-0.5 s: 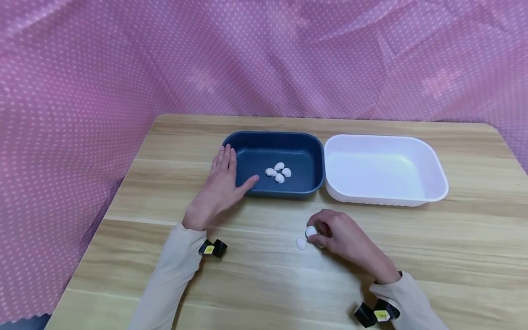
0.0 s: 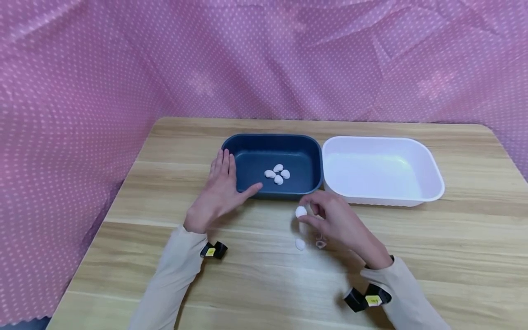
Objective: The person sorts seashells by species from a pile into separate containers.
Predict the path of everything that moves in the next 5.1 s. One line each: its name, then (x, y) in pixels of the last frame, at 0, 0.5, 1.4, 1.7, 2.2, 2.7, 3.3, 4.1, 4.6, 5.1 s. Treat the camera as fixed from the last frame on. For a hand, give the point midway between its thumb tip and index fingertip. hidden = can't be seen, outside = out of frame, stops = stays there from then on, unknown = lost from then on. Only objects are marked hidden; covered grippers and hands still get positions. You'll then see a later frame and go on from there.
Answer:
small white seashell: (301, 212) (277, 172) (268, 167) stops
right hand: (294, 213) (273, 176) (264, 166) (266, 160) (289, 186) (299, 207) (294, 229) (293, 242) stops

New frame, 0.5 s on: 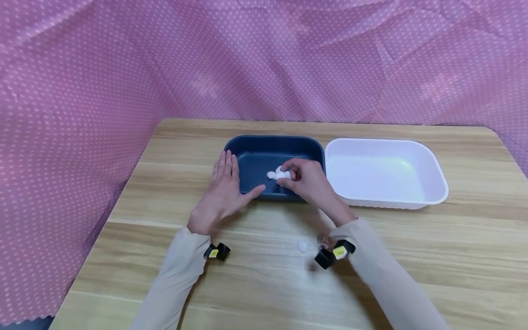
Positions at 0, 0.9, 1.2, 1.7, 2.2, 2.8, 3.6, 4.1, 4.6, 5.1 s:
small white seashell: (303, 247) (303, 247) (303, 247) (303, 247) (303, 247) (303, 247) (302, 245) (302, 246) (303, 242) (300, 232)
right hand: (276, 177) (267, 167) (269, 162) (292, 188) (302, 209) (297, 231) (295, 244) (297, 244) (298, 242) (297, 232)

